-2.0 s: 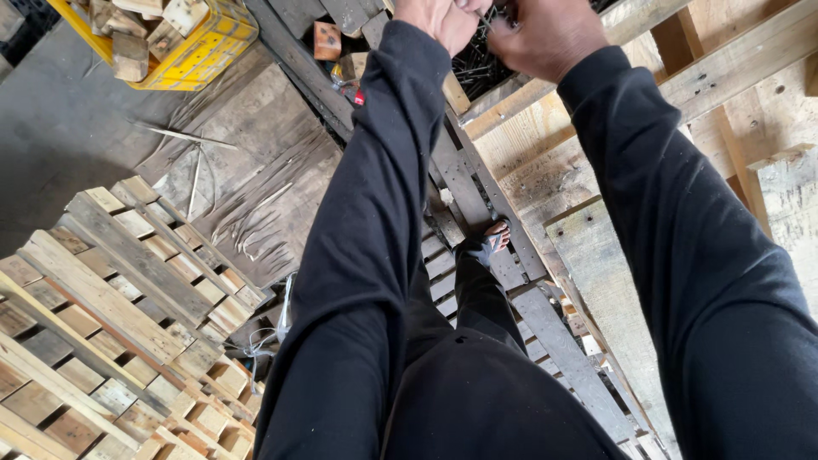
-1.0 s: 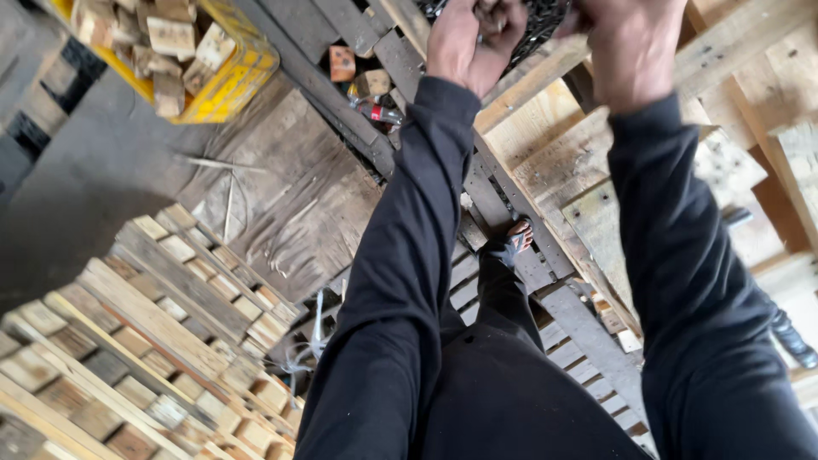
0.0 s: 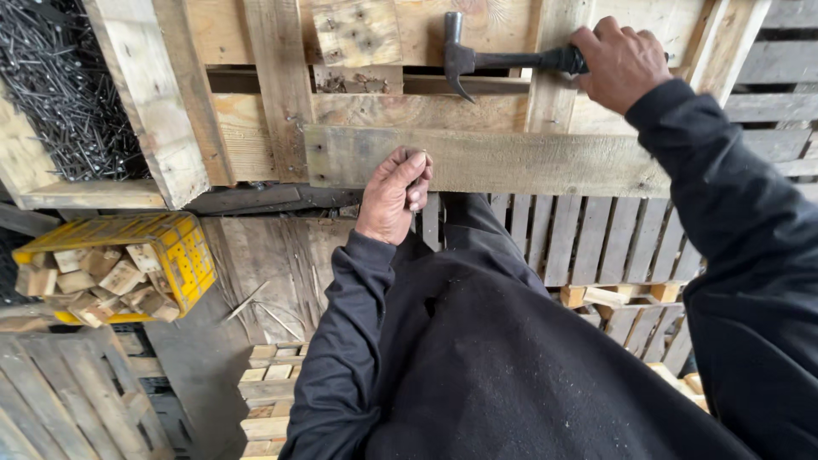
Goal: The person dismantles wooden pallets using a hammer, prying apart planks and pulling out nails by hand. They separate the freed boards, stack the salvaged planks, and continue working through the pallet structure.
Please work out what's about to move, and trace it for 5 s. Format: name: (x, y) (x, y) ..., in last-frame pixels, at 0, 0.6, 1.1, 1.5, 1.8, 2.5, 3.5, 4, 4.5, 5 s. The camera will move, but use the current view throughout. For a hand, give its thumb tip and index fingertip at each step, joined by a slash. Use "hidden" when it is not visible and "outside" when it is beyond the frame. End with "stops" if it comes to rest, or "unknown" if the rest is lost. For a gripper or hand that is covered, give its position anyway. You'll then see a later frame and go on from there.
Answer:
claw hammer with black handle: (511, 60) (575, 284) (530, 254) (545, 271) (530, 266) outside (756, 435) (662, 338) (516, 256) (484, 91)
handful of nails: (419, 166) (444, 160) (454, 137) (457, 138) (461, 131) hidden hidden hidden hidden hidden
left hand: (417, 156)/(422, 165) (465, 167)/(466, 161) (486, 154)/(487, 144) (486, 161)/(487, 151) (487, 155)/(492, 147) (450, 80)/(440, 90) (461, 74)/(444, 85) (467, 66)/(446, 93) (480, 69)/(460, 76) (307, 143)/(305, 146)
right hand: (571, 79)/(581, 42) (521, 293)/(526, 292) (502, 276)/(507, 280) (514, 298)/(519, 298) (514, 295)/(517, 294) (662, 451)/(631, 385) (754, 395)/(711, 348) (601, 331)/(593, 304) (513, 270)/(510, 273) (535, 121)/(557, 94)

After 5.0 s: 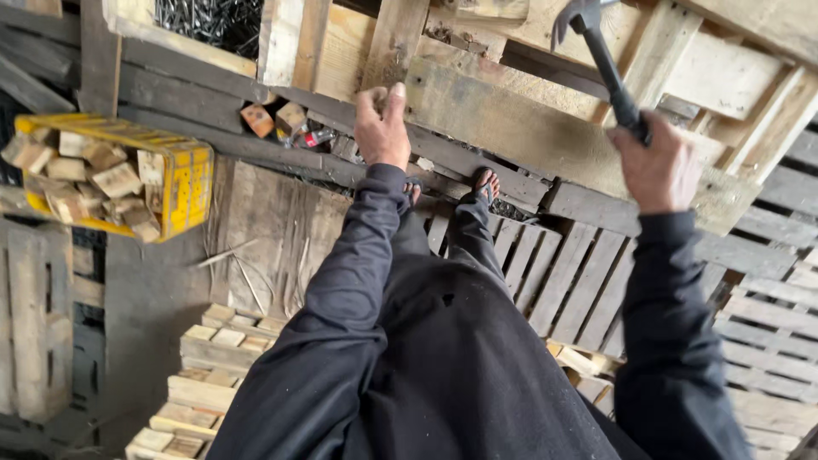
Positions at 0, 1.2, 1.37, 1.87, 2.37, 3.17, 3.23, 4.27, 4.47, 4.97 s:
claw hammer with black handle: (606, 66) (561, 67) (561, 67) (561, 67) (561, 67) (561, 67) (561, 67) (561, 67) (561, 67) (603, 34)
weathered grey-green plank: (569, 147) (581, 120) (559, 143) (552, 149) (549, 143) (544, 134) (544, 128) (555, 137) stops
handful of nails: hidden hidden hidden hidden hidden hidden hidden (391, 152) (421, 152) (428, 150)
worn wooden block with nail holes: (488, 8) (457, 118) hidden hidden hidden hidden hidden hidden hidden hidden
left hand: (401, 85)/(393, 92) (437, 44)/(430, 54) (420, 87)/(411, 92) (413, 139)/(410, 57) unknown
right hand: (612, 133)/(638, 116) (453, 154)/(483, 109) (448, 147)/(458, 114) (469, 139)/(446, 120) (492, 112)/(443, 115) (485, 92)/(443, 109) (492, 89)/(445, 103) (474, 217)/(473, 188) (591, 130)/(597, 106) (636, 79)/(669, 57)

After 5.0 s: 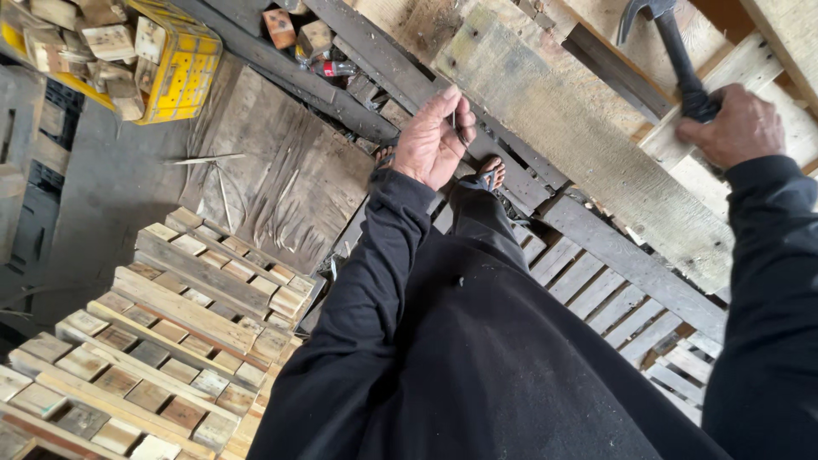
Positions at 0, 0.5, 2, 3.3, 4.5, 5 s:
claw hammer with black handle: (680, 61) (585, 196) (530, 153) (666, 193) (527, 147) (526, 171)
handful of nails: (456, 124) (458, 58) hidden hidden (447, 22) (451, 20)
left hand: (449, 91)/(454, 100) (477, 58)/(474, 64) outside outside (489, 20)/(491, 14) (492, 17)/(493, 10)
right hand: (682, 123)/(723, 111) (565, 227)/(563, 221) (517, 215)/(521, 218) (642, 249)/(645, 204) (510, 196)/(512, 205) (510, 218)/(513, 226)

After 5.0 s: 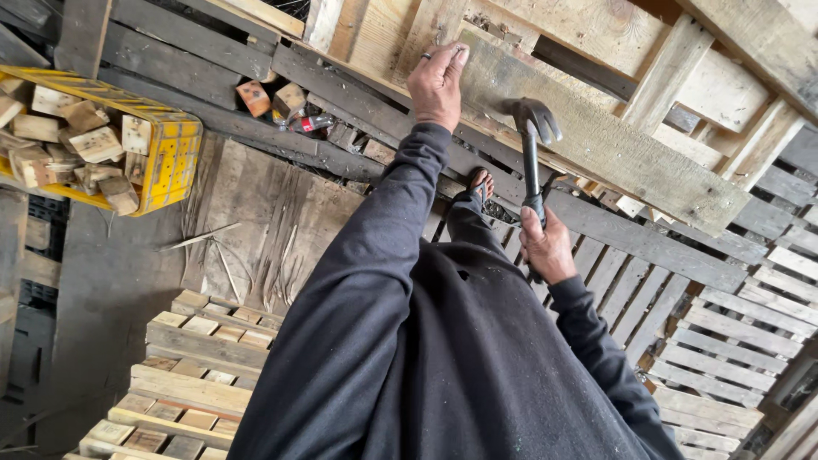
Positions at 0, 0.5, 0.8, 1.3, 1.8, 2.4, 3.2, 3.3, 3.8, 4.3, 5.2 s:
claw hammer with black handle: (530, 166) (508, 112) (595, 88) (716, 161) (755, 158) (633, 133) (600, 38) (606, 44) (592, 42) stops
weathered grey-green plank: (598, 132) (598, 132) (598, 132) (598, 132) (598, 132) (598, 132) (598, 132) (598, 132) (581, 124) (578, 165) (341, 292)
left hand: (467, 47)/(466, 41) (471, 59)/(470, 55) (420, 35)/(418, 34) (411, 51)/(407, 54) (407, 53)/(408, 54) (409, 56)/(412, 59) (427, 112)/(446, 127) (459, 123)/(472, 142) (432, 66)/(451, 106) (405, 23)/(389, 5) (363, 264)/(332, 244)
right hand: (523, 211)/(523, 218) (516, 167)/(522, 177) (556, 180)/(549, 163) (712, 209)/(663, 146) (710, 182)/(659, 125) (579, 131)/(564, 106) (616, 101)/(642, 87) (616, 100)/(639, 79) (611, 146)/(635, 136) (610, 182)/(633, 173) (389, 234)/(386, 215)

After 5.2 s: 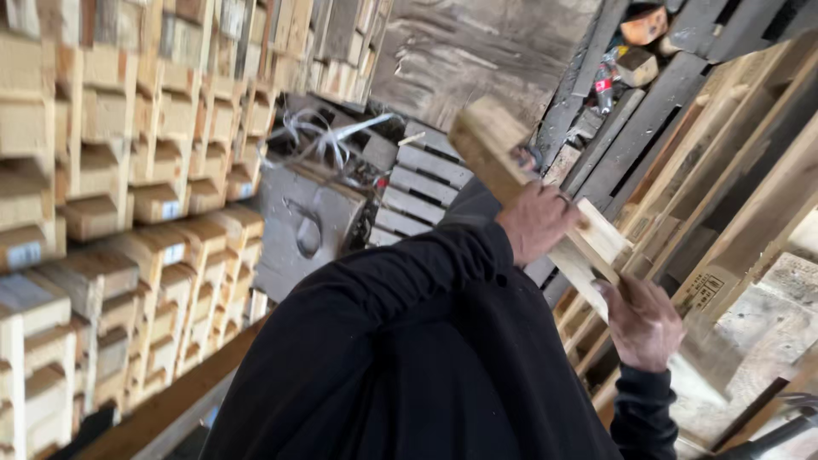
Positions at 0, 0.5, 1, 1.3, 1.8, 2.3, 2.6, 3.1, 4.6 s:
weathered grey-green plank: (582, 262) (487, 180) (371, 48) (338, 39) (329, 43) (335, 54) (331, 55) (336, 63) hidden
worn wooden block with nail holes: (488, 132) (618, 83) outside outside hidden hidden hidden hidden hidden
left hand: (557, 252)/(578, 217) (447, 177)/(466, 166) (383, 76)/(355, 65) (351, 64)/(322, 55) (342, 33)/(309, 27) (315, 103)/(321, 125) (309, 97)/(319, 114) (309, 99)/(319, 111) (561, 221)/(565, 219)
right hand: (596, 284)/(615, 282) (497, 188)/(494, 168) (468, 162)/(476, 159) (473, 192)/(478, 194) (478, 202)/(484, 208) (484, 193)/(488, 202) (483, 200)/(487, 209) (482, 198)/(484, 206) (564, 227)/(557, 227)

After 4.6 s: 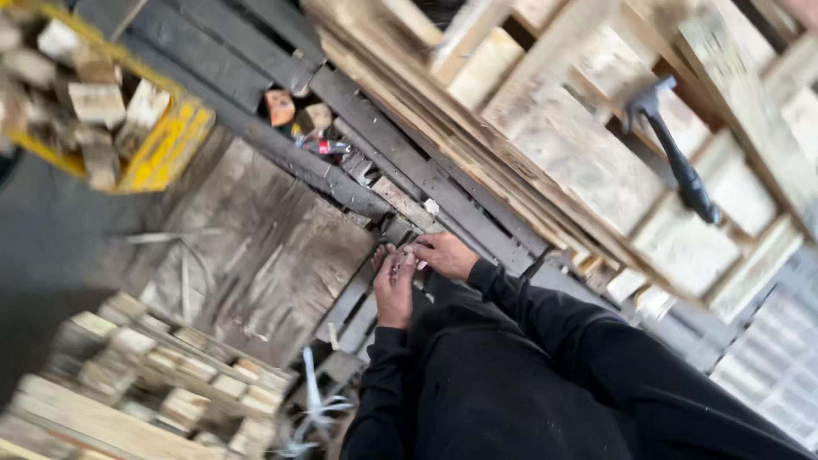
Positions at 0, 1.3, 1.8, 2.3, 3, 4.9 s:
tan wooden block: hidden outside (602, 148) (547, 193) (564, 202) (594, 212)
pale wooden block with stamp: hidden outside outside outside (600, 131) (564, 147)
left hand: (405, 260)/(405, 249) (567, 45)/(556, 12) outside unknown
right hand: (414, 249)/(414, 250) (673, 4)/outside (595, 180)/(613, 125) (545, 230)/(548, 177) (565, 231)/(575, 188) (642, 12)/outside

